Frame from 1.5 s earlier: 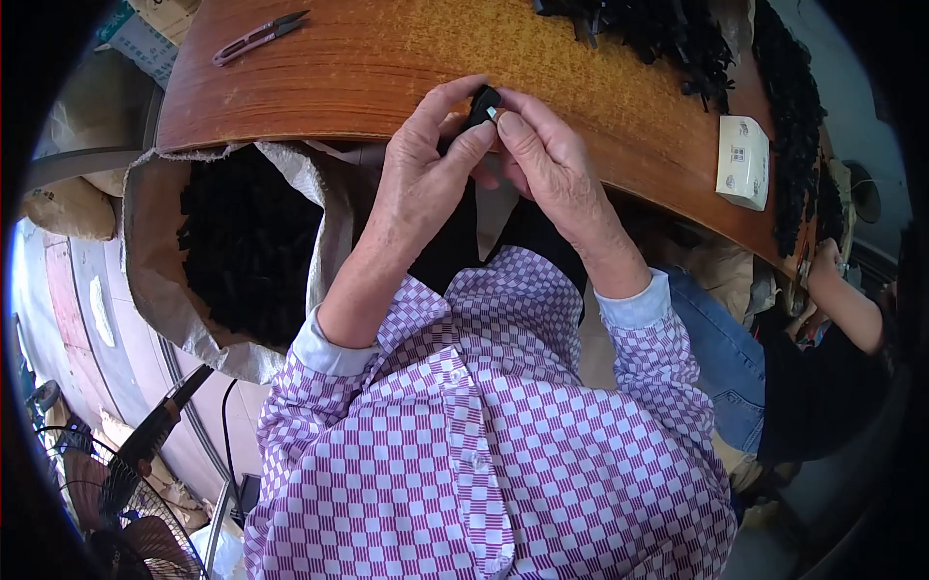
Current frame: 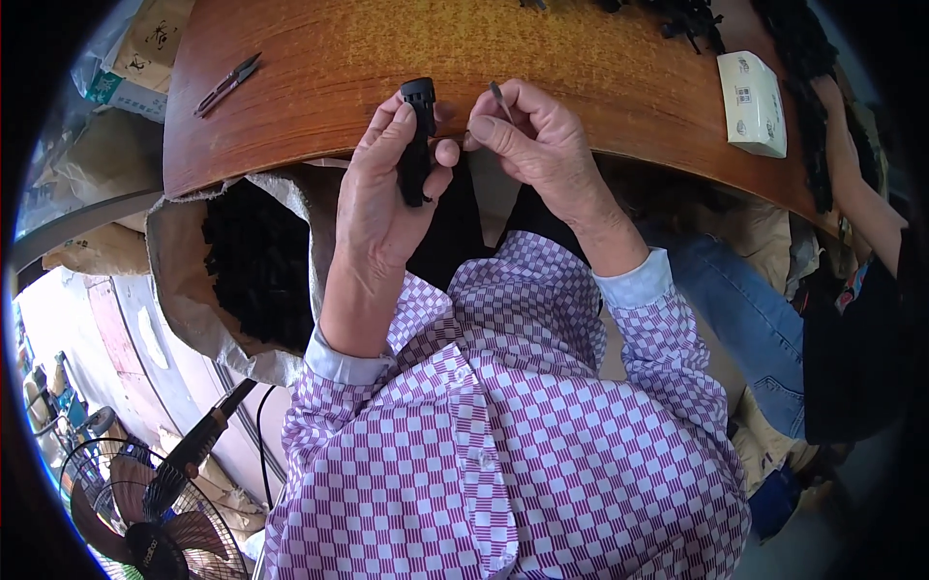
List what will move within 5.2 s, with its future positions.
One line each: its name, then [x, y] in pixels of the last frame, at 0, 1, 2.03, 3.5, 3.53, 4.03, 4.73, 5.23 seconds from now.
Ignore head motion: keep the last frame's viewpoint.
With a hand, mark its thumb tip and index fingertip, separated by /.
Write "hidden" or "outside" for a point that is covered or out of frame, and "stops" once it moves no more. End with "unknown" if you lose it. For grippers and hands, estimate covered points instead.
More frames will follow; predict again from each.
small metal trimming blade: [499, 99] [436, 127] outside [440, 100] [442, 101] [454, 129] [502, 184] [517, 161]
black plastic part: hidden hidden hidden [419, 104] [421, 105] [441, 133] [463, 186] hidden
left hand: [401, 107]/[416, 93] [437, 142]/[426, 111] [307, 172]/[270, 130] [441, 119]/[430, 77] [442, 120]/[431, 79] [456, 153]/[438, 122] [464, 183]/[475, 141] [494, 215]/[507, 176]
right hand: [476, 124]/[471, 116] [441, 132]/[441, 146] outside [444, 104]/[446, 119] [447, 106]/[448, 119] [463, 136]/[456, 134] [514, 175]/[504, 168] [503, 187]/[496, 175]

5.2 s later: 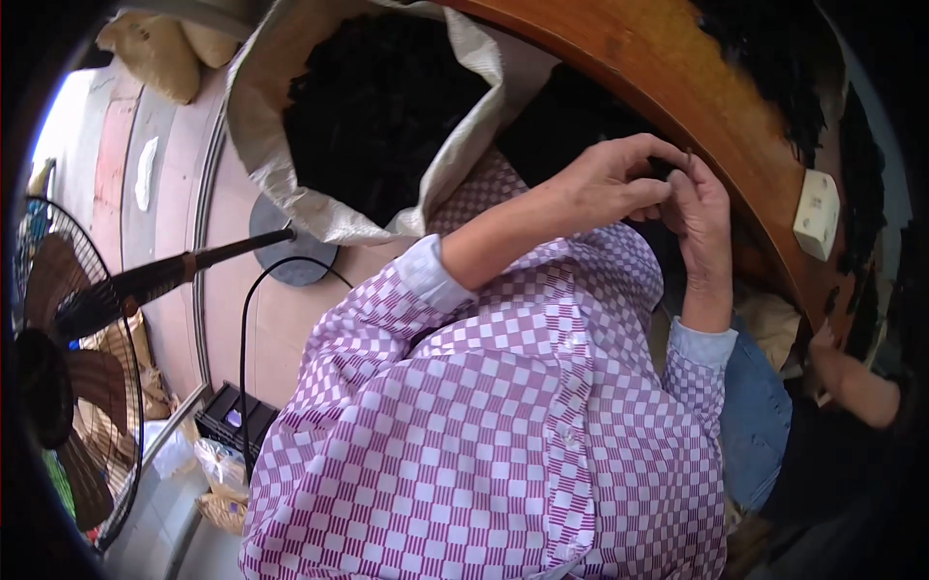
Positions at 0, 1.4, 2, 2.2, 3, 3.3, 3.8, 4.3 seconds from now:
small metal trimming blade: [688, 157] [624, 127] [759, 61] [767, 70] [699, 235] [697, 195] [650, 176] [674, 159]
black plastic part: hidden hidden hidden hidden [698, 253] [673, 192] [637, 168] [644, 127]
left hand: [661, 184]/[680, 162] [595, 122]/[616, 93] [440, 59]/[445, 21] [566, 68]/[567, 28] [706, 263]/[718, 220] [684, 221]/[690, 180] [641, 193]/[656, 165] [658, 146]/[664, 117]
right hand: [668, 169]/[661, 158] [638, 134]/[641, 111] [749, 61]/[758, 59] [759, 69]/[766, 63] [707, 259]/[700, 236] [699, 210]/[692, 194] [656, 188]/[644, 189] [676, 167]/[666, 147]

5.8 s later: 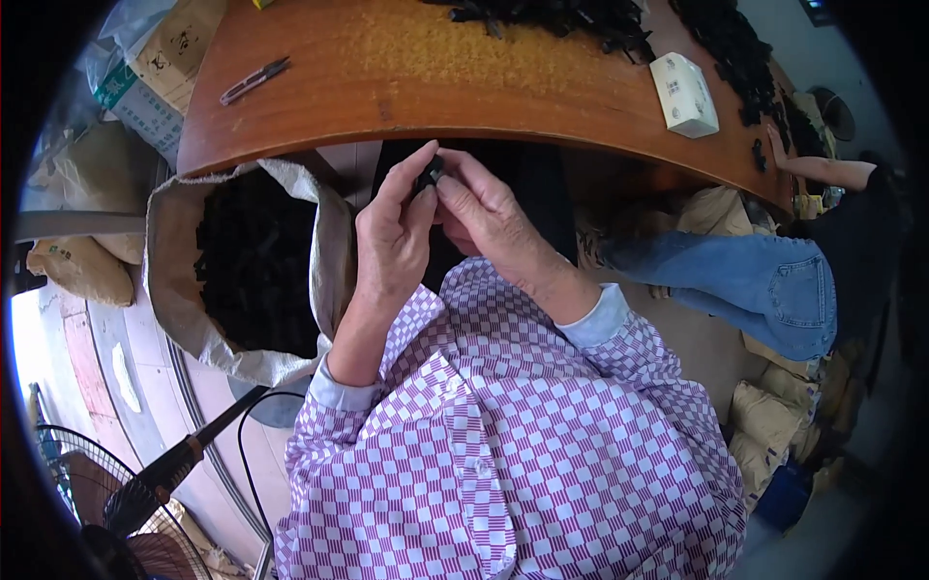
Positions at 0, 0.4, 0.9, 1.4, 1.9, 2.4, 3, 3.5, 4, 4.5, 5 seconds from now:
small metal trimming blade: [437, 175] [500, 72] [545, 10] [526, 64] [492, 165] [441, 186] [462, 157] [469, 154] [476, 151] [430, 162] [487, 84]
black plastic part: [430, 173] [327, 172] hidden hidden hidden hidden hidden hidden hidden hidden hidden
black plastic part: hidden hidden hidden [485, 141] [461, 184] [430, 184] [419, 160] [483, 190] [461, 171] [425, 158] [324, 179]
left hand: [428, 193]/[433, 148] [324, 185]/[319, 147] [260, 206]/[248, 178] [450, 121]/[479, 125] [471, 185]/[475, 162] [446, 197]/[434, 171] [439, 167]/[424, 145] [476, 179]/[496, 146] [459, 188]/[464, 147] [424, 179]/[425, 136] [324, 187]/[320, 149]
right hand: [445, 175]/[423, 156] [429, 107]/[426, 109] [518, 13]/[537, 30] [512, 139]/[501, 116] [493, 181]/[483, 150] [448, 191]/[439, 192] [466, 166]/[450, 154] [504, 174]/[482, 161] [480, 163]/[457, 163] [437, 163]/[417, 147] [423, 116]/[420, 109]

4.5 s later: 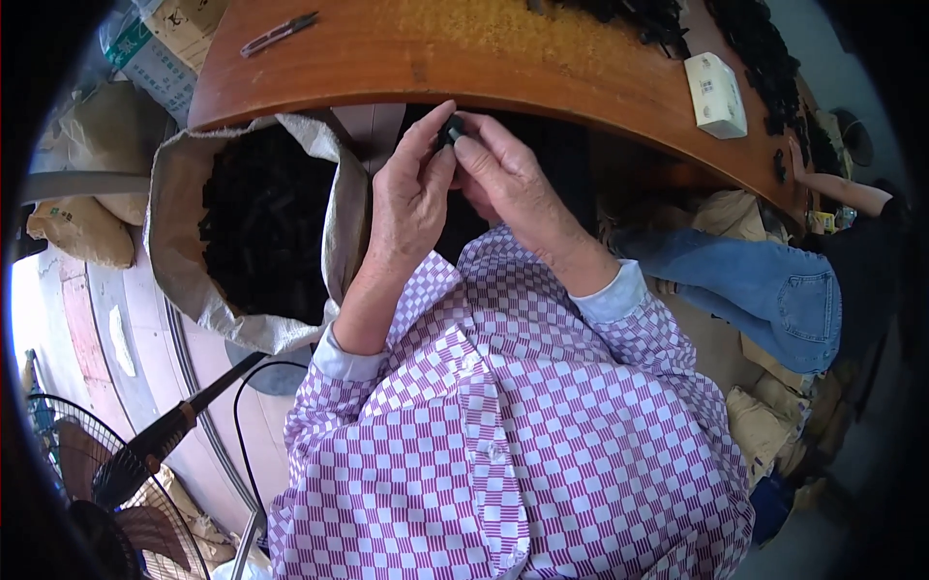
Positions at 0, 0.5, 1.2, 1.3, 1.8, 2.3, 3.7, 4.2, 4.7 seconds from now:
small metal trimming blade: [454, 135] [516, 63] [573, 8] [565, 32] [510, 155] [478, 139] [524, 126] [510, 140] [453, 145]
black plastic part: [449, 130] [340, 145] hidden hidden hidden hidden hidden hidden hidden
black plastic part: hidden hidden hidden [536, 14] [491, 122] [471, 128] [495, 151] [484, 159] [439, 145]
left hand: [446, 152]/[450, 108] [340, 154]/[339, 113] [298, 144]/[282, 115] [374, 101]/[370, 82] [478, 117]/[489, 104] [481, 149]/[473, 110] [481, 146]/[491, 115] [496, 177]/[498, 135] [452, 160]/[446, 131]
right hand: [462, 137]/[441, 119] [449, 89]/[445, 82] [552, 18]/[560, 32] [550, 39]/[553, 51] [504, 163]/[499, 157] [489, 140]/[472, 117] [525, 143]/[509, 144] [499, 153]/[490, 159] [461, 153]/[455, 162]

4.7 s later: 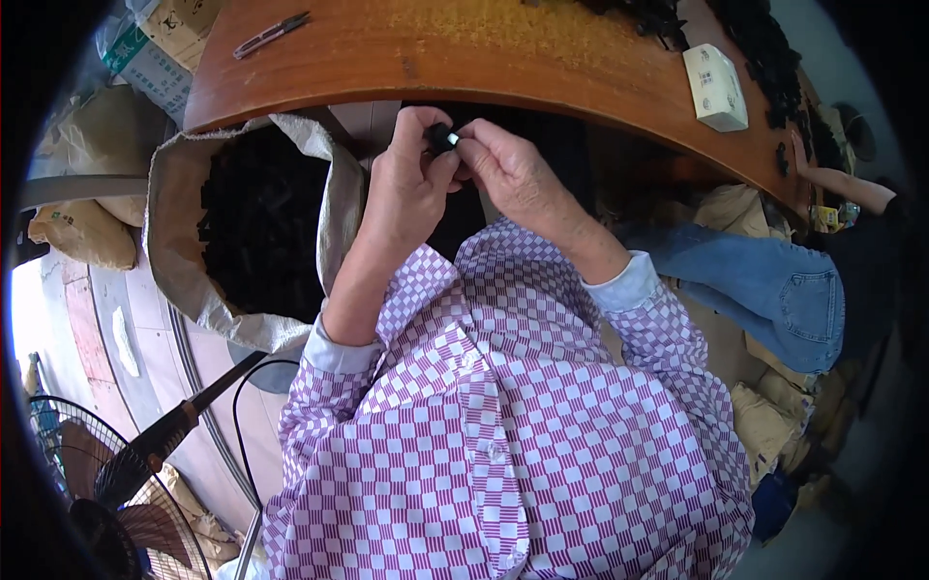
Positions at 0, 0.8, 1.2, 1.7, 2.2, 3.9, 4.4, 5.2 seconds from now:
small metal trimming blade: [453, 139] outside [581, 23] [533, 137] [502, 123] [533, 110] [498, 128] [532, 12]
black plastic part: hidden hidden [537, 10] [505, 100] [490, 116] [508, 138] [478, 133] [289, 152]
left hand: [452, 153]/[446, 125] [250, 182]/[232, 154] [455, 66]/[439, 60] [497, 98]/[506, 79] [503, 137]/[491, 94] [501, 134]/[511, 105] [493, 152]/[489, 112] [305, 162]/[286, 135]
right hand: [461, 146]/[455, 155] [540, 5]/[558, 10] [564, 30]/[567, 45] [522, 148]/[517, 146] [515, 123]/[490, 109] [528, 123]/[517, 128] [507, 135]/[488, 146] [473, 37]/[474, 34]

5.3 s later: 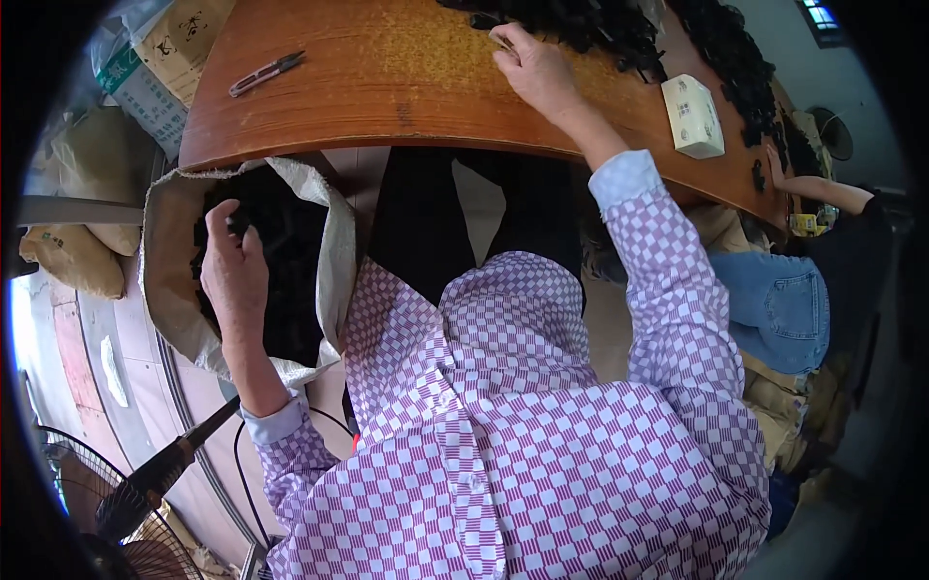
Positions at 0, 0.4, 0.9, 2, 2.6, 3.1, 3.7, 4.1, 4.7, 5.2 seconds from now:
small metal trimming blade: [504, 43] hidden hidden [509, 37] [508, 85] [489, 130] [469, 127] [512, 133] [531, 127] [465, 153]
black plastic part: hidden hidden [475, 18] [471, 47] [479, 95] [481, 122] [464, 131] [452, 123] [491, 155] [446, 157]
left hand: [249, 232]/[230, 206] [319, 190]/[303, 151] [397, 190]/[395, 157] [485, 66]/[466, 37] [478, 108]/[476, 89] [478, 142]/[475, 105] [463, 145]/[469, 105] [452, 123]/[451, 93] [487, 155]/[498, 123] [461, 176]/[455, 134]
right hand: [494, 56]/[494, 36] [513, 44]/[487, 34] [510, 40]/[492, 36] [490, 46]/[485, 48] [490, 97]/[492, 89] [500, 135]/[477, 130] [475, 131]/[458, 118] [514, 145]/[497, 139] [514, 143]/[506, 146] [471, 165]/[457, 177]

